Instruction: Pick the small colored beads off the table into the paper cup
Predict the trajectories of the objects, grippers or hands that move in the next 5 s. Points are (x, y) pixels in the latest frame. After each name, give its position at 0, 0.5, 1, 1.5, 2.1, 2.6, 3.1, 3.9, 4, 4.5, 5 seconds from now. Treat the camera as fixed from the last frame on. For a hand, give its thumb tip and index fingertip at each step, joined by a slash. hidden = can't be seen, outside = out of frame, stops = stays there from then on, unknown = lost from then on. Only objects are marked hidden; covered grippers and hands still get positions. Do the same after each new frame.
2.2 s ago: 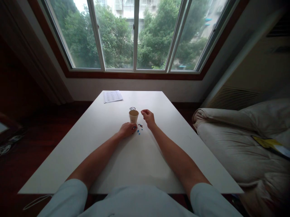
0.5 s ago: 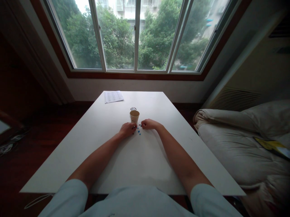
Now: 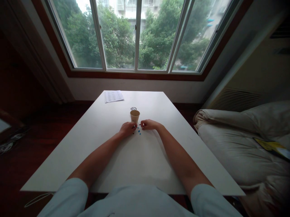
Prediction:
left hand: (136, 127)/(137, 127) (136, 127)/(137, 126) (135, 120)/(136, 119) (133, 115)/(133, 115) (131, 116)/(132, 112) (128, 119)/(129, 118) (127, 119)/(127, 116) (130, 122)/(130, 121) stops
right hand: (144, 129)/(142, 128) (143, 128)/(142, 128) (144, 121)/(145, 121) (144, 122)/(145, 122) (142, 118)/(143, 119) (140, 113)/(140, 113) (140, 112)/(141, 112) (145, 121)/(143, 121) (143, 122)/(141, 122) (141, 122)/(138, 122) (145, 119)/(142, 118)

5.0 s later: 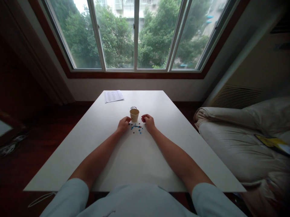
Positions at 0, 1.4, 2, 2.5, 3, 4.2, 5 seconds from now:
left hand: (128, 121)/(131, 120) (140, 128)/(140, 128) (138, 127)/(139, 127) (136, 126)/(137, 125) (138, 129)/(137, 126) (133, 124)/(131, 122) (129, 122)/(129, 123)
right hand: (145, 118)/(142, 117) (145, 117)/(144, 116) (145, 118)/(142, 117) (144, 118)/(142, 118) (144, 118)/(142, 118) (144, 119)/(142, 118) (135, 127)/(133, 124)

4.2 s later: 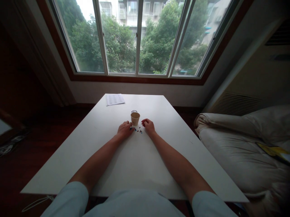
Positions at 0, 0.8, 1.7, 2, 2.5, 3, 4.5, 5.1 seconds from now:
left hand: (134, 128)/(132, 126) (130, 125)/(129, 127) (128, 128)/(131, 125) (128, 128)/(131, 126) (129, 128)/(131, 125) stops
right hand: (145, 123)/(142, 122) (135, 131)/(134, 128) (137, 127)/(137, 128) (139, 127)/(137, 126) (137, 129)/(136, 127) (137, 129)/(136, 128) (136, 129)/(135, 129) (137, 125)/(135, 124)

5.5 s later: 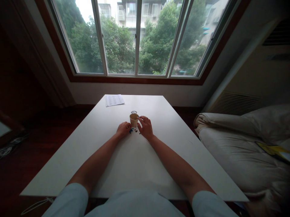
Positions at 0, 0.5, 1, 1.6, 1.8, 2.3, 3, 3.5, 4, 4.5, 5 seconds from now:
right hand: (139, 123)/(137, 117) (138, 124)/(136, 118) (136, 130)/(137, 128) (135, 134)/(135, 132) (136, 132)/(135, 131) (135, 131)/(134, 131) (137, 130)/(134, 130) (138, 128)/(137, 129) (138, 125)/(136, 126) (137, 124)/(136, 117) (136, 124)/(135, 118)

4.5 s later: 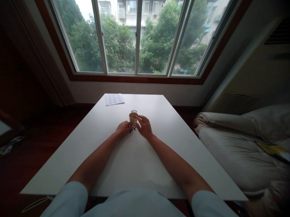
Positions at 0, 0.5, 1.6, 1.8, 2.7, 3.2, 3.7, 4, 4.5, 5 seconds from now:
left hand: (131, 127)/(132, 127) (127, 130)/(130, 128) (130, 130)/(131, 130) (130, 130)/(131, 130) (136, 119)/(136, 119) (135, 119)/(135, 118) (134, 119)/(135, 118) (133, 119)/(134, 118) (128, 117)/(129, 117) (123, 120)/(125, 120)
right hand: (137, 123)/(136, 117) (136, 124)/(135, 117) (138, 123)/(136, 118) (139, 122)/(137, 118) (141, 121)/(140, 119) (141, 122)/(139, 119) (140, 123)/(138, 124) (136, 127)/(135, 129) (132, 135)/(131, 129) (133, 134)/(131, 132)

